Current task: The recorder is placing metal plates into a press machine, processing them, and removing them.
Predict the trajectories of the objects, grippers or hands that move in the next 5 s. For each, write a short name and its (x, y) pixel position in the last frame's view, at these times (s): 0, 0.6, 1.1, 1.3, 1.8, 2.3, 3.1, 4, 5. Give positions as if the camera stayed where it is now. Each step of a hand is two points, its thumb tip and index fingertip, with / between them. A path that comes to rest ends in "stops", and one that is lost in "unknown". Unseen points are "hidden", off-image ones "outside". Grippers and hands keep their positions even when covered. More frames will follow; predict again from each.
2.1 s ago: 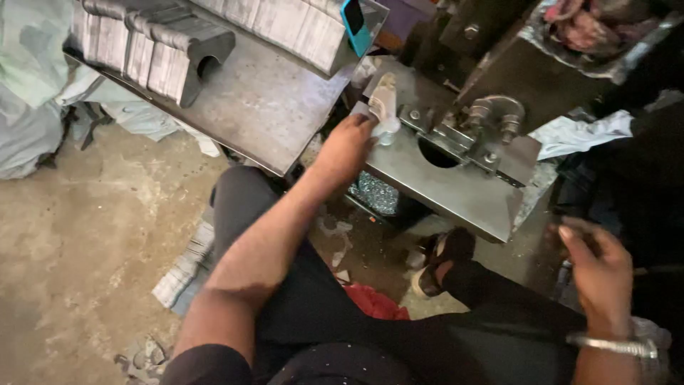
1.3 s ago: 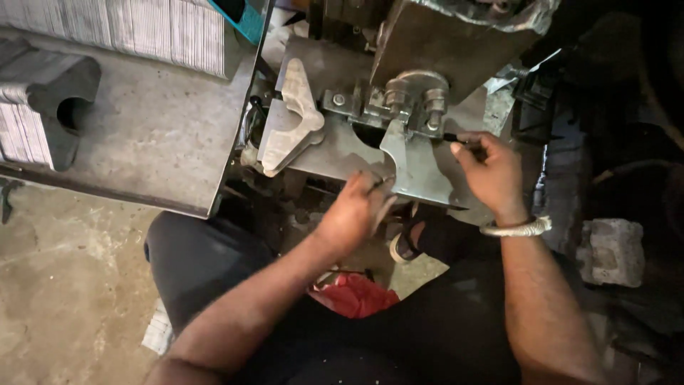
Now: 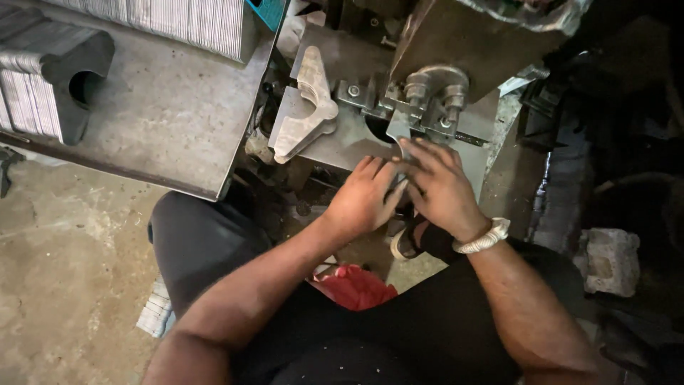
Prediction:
flat notched metal plate: (404, 148) (400, 158) (402, 161) (400, 168) (478, 139) (477, 138) (475, 136) (475, 136) hidden
flat notched metal plate: (322, 105) (322, 105) (362, 127) (397, 140) (411, 149) (411, 149) (396, 157) (419, 179) (475, 133)
flat notched metal plate: hidden hidden hidden (322, 106) (322, 106) (322, 106) (322, 106) (403, 158) (411, 148)
left hand: (403, 187)/(398, 166) (313, 139)/(308, 111) (349, 160)/(354, 132) (374, 184)/(386, 160) (400, 187)/(403, 161) (398, 187)/(404, 160) (314, 134)/(304, 110) (382, 193)/(391, 171) (399, 186)/(406, 163)
right hand: (409, 187)/(396, 157) (408, 135)/(399, 140) (409, 139)/(403, 142) (411, 152)/(406, 154) (486, 129)/(489, 127) (444, 152)/(446, 136) (405, 134)/(396, 142) (423, 168)/(418, 172) (436, 162)/(434, 138)

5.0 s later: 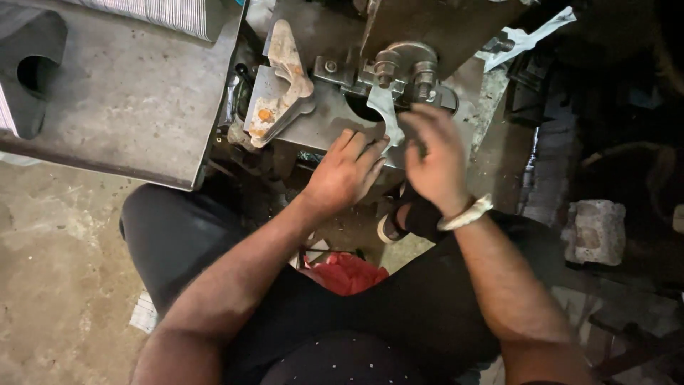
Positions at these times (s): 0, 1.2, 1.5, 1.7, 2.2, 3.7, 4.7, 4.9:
flat notched metal plate: (391, 123) (379, 135) (373, 133) (428, 146) (458, 113) (461, 109) hidden hidden
flat notched metal plate: (296, 83) (290, 70) (329, 113) (381, 123) (387, 122) (381, 137) (465, 116) (459, 113)
flat notched metal plate: hidden hidden (285, 88) (285, 88) (285, 88) (287, 75) (391, 117) (390, 118)
left hand: (381, 165)/(387, 139) (289, 109)/(285, 83) (341, 166)/(349, 142) (371, 165)/(374, 138) (377, 166)/(381, 137) (277, 111)/(273, 82) (386, 155)/(388, 128) (385, 159)/(387, 131)
right hand: (419, 137)/(415, 111) (382, 108)/(374, 117) (387, 114)/(384, 120) (439, 139)/(435, 137) (463, 101)/(472, 98) (387, 110)/(379, 118) (480, 102)/(474, 107) (466, 96)/(471, 93)

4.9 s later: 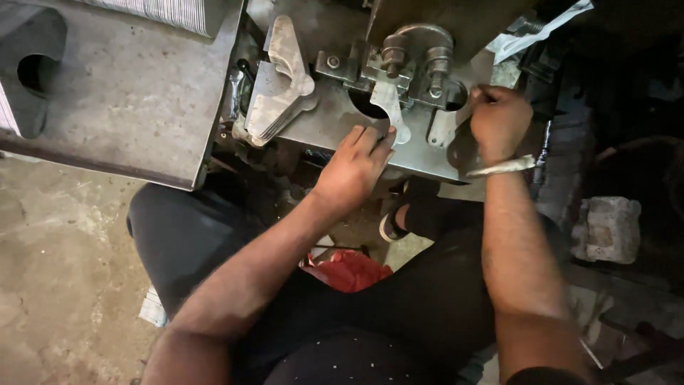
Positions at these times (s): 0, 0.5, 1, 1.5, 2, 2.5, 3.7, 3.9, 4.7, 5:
flat notched metal plate: (394, 117) (394, 111) (382, 134) (386, 135) (409, 145) (463, 111) (462, 105) (462, 105) hidden hidden
flat notched metal plate: (297, 81) (297, 81) (297, 81) (294, 74) (379, 125) (386, 118) (382, 133) (383, 134) (438, 134) (468, 117)
flat notched metal plate: hidden hidden hidden hidden (289, 80) (289, 80) (289, 80) (288, 76) (383, 118) (392, 123)
left hand: (389, 158)/(392, 130) (395, 161)/(391, 138) (285, 104)/(267, 82) (290, 109)/(284, 84) (364, 165)/(370, 138) (378, 162)/(382, 135) (287, 116)/(275, 87) (280, 114)/(276, 87) (373, 158)/(377, 133) (384, 165)/(385, 138)
right hand: (473, 93)/(478, 90) (400, 158)/(387, 119) (387, 118)/(380, 126) (391, 113)/(383, 121) (422, 139)/(418, 138) (472, 89)/(478, 86) (387, 106)/(380, 116) (389, 106)/(381, 116) (449, 132)/(447, 130) (483, 100)/(482, 99)

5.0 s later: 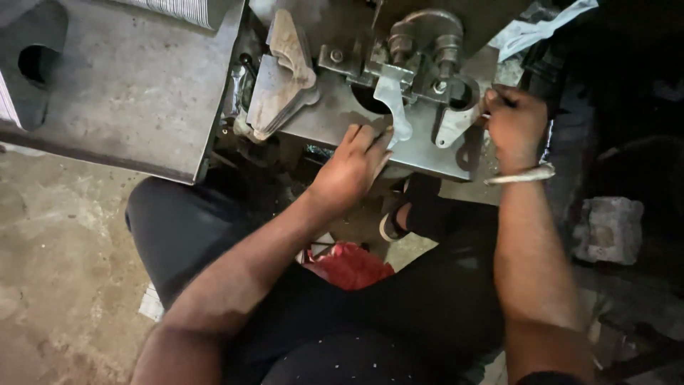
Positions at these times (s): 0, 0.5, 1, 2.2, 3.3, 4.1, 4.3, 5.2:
flat notched metal plate: (398, 113) (402, 114) (375, 159) (400, 138) (475, 91) (475, 91) (475, 91) hidden
flat notched metal plate: (300, 74) (300, 74) (300, 74) (385, 115) (389, 99) (386, 121) (386, 122) (472, 109)
rust-stained notched metal plate: hidden hidden hidden (294, 60) (294, 60) (294, 60) (290, 53) (394, 108)
left hand: (389, 158)/(390, 129) (390, 157)/(395, 127) (364, 150)/(353, 123) (365, 159)/(375, 131) (383, 155)/(391, 124) (284, 98)/(279, 68) (277, 94)/(278, 62) (384, 155)/(389, 128)
right hand: (491, 91)/(490, 91) (444, 118)/(443, 94) (394, 166)/(381, 149) (411, 123)/(405, 123) (403, 146)/(391, 112) (392, 91)/(386, 102) (392, 91)/(386, 104) (486, 93)/(482, 92)

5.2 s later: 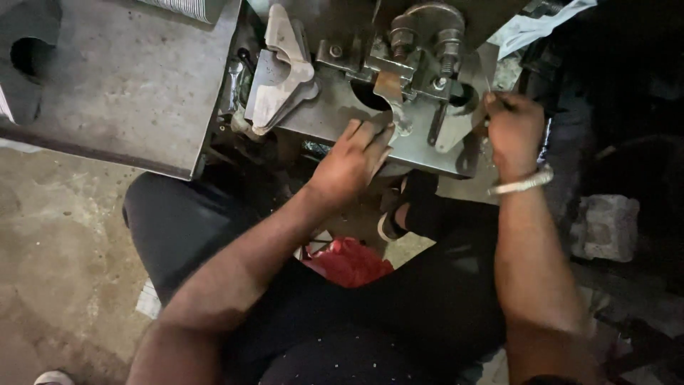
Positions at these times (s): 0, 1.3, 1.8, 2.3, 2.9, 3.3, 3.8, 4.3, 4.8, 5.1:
flat notched metal plate: (474, 111) (470, 85) (470, 85) (470, 85) hidden hidden hidden hidden hidden hidden
rust-stained notched metal plate: (397, 109) (383, 126) (383, 120) (407, 141) (477, 97) (476, 95) (476, 95) (476, 95) (476, 95) hidden
flat notched metal plate: (297, 68) (297, 68) (286, 50) (387, 113) (401, 106) (391, 104) (376, 144) (386, 125) (387, 122) (460, 128)
flat notched metal plate: hidden hidden hidden (295, 64) (295, 64) (295, 64) (295, 64) (295, 64) (358, 104) (394, 102)
left hand: (387, 156)/(391, 129) (286, 92)/(265, 59) (276, 93)/(277, 66) (365, 153)/(381, 127) (383, 156)/(394, 130) (379, 156)/(389, 128) (316, 111)/(314, 83) (275, 106)/(280, 69) (346, 145)/(360, 123) (382, 149)/(389, 123)
right hand: (488, 95)/(485, 94) (392, 103)/(379, 112) (390, 95)/(378, 104) (419, 133)/(414, 126) (484, 91)/(490, 84) (404, 135)/(397, 107) (378, 147)/(376, 151) (396, 96)/(385, 105) (399, 112)/(396, 117) (468, 126)/(466, 122)

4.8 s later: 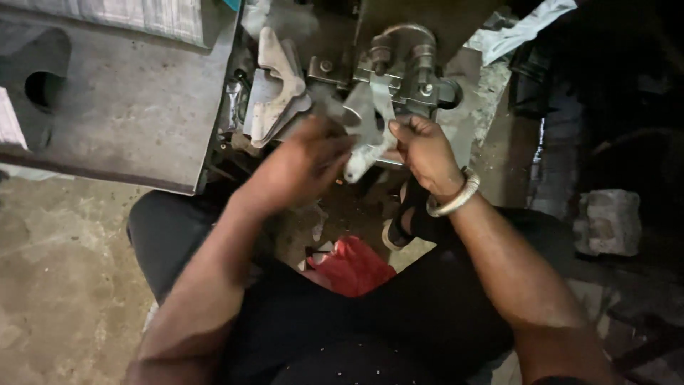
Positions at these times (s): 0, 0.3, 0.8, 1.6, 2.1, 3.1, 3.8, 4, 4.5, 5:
flat notched metal plate: (383, 133) (454, 135) (460, 108) (466, 99) (466, 99) hidden hidden hidden hidden hidden
flat notched metal plate: (353, 118) (388, 114) (387, 112) (386, 157) (378, 129) (476, 119) (469, 107) stops
flat notched metal plate: (289, 83) (289, 83) (289, 83) (289, 83) (289, 83) (394, 115) (389, 115) (382, 109) (374, 160) (382, 134)
left hand: (343, 158)/(355, 136) (379, 160)/(384, 134) (378, 164)/(384, 133) (334, 143)/(329, 116) (274, 106)/(269, 86) (390, 155)/(393, 134) (380, 160)/(386, 136) (371, 166)/(380, 148) (370, 162)/(372, 136) (278, 116)/(274, 97)
right hand: (394, 123)/(391, 127) (462, 133)/(459, 129) (469, 97)/(479, 84) (383, 156)/(381, 158) (384, 102)/(377, 113) (491, 104)/(494, 102) (424, 123)/(423, 106) (403, 152)/(390, 121) (386, 164)/(380, 149) (390, 109)/(380, 119)

